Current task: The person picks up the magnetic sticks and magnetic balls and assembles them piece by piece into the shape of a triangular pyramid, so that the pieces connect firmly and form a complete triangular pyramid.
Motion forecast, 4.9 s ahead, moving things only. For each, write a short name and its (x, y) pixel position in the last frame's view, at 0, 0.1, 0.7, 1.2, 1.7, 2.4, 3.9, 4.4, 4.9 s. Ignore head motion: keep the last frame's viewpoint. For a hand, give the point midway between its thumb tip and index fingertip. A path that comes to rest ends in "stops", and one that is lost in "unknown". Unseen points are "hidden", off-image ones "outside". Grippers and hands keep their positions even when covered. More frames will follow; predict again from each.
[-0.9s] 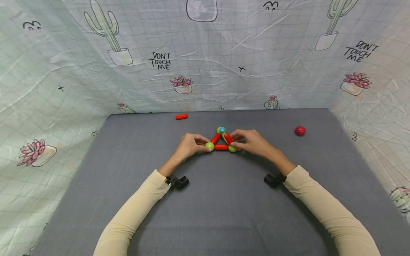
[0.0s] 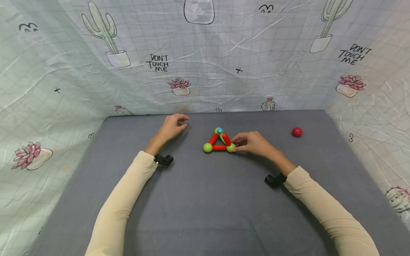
red magnetic stick: (180, 118) (180, 118) (181, 119) (181, 119) (181, 119) (192, 124) (205, 137) (211, 140) (213, 140)
left hand: (187, 123) (184, 119) (180, 119) (180, 120) (182, 119) (191, 126) (205, 139) (210, 140) (212, 140)

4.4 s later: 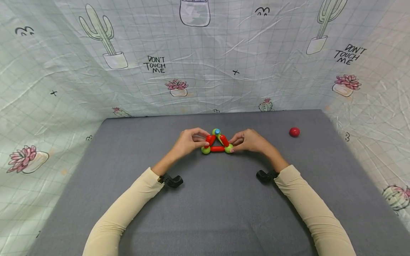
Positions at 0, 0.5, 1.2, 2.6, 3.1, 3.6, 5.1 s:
left hand: (208, 140) (210, 140) (210, 141) (207, 143) (214, 129) stops

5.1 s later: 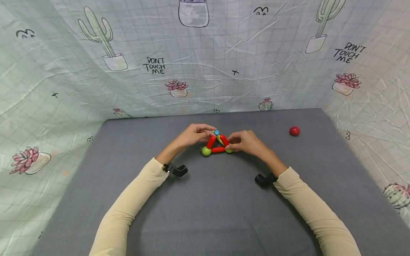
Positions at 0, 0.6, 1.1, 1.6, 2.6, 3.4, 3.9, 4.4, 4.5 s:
red magnetic ball: (294, 131) (294, 131) (294, 131) (294, 131) hidden (294, 130) (292, 130) (286, 129) (284, 129)
left hand: (212, 132) (204, 150) stops
right hand: (225, 146) (230, 146) (230, 146) (228, 147) (271, 128) (291, 130) (290, 130) (284, 129) (282, 129)

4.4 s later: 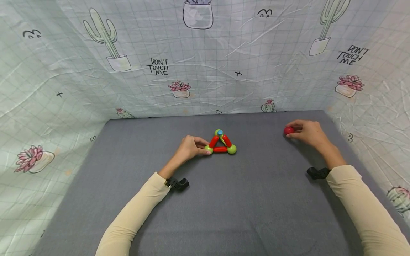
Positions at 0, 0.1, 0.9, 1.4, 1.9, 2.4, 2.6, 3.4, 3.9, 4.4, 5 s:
red magnetic ball: (289, 131) (287, 131) (271, 129) (261, 130) (249, 131) (240, 132) (237, 133) (230, 133) (226, 134) (225, 134) (222, 134)
right hand: (286, 131) (285, 131) (269, 129) (259, 130) (247, 132) (237, 133) (234, 133) (227, 133) (223, 134) (221, 133) (219, 134)

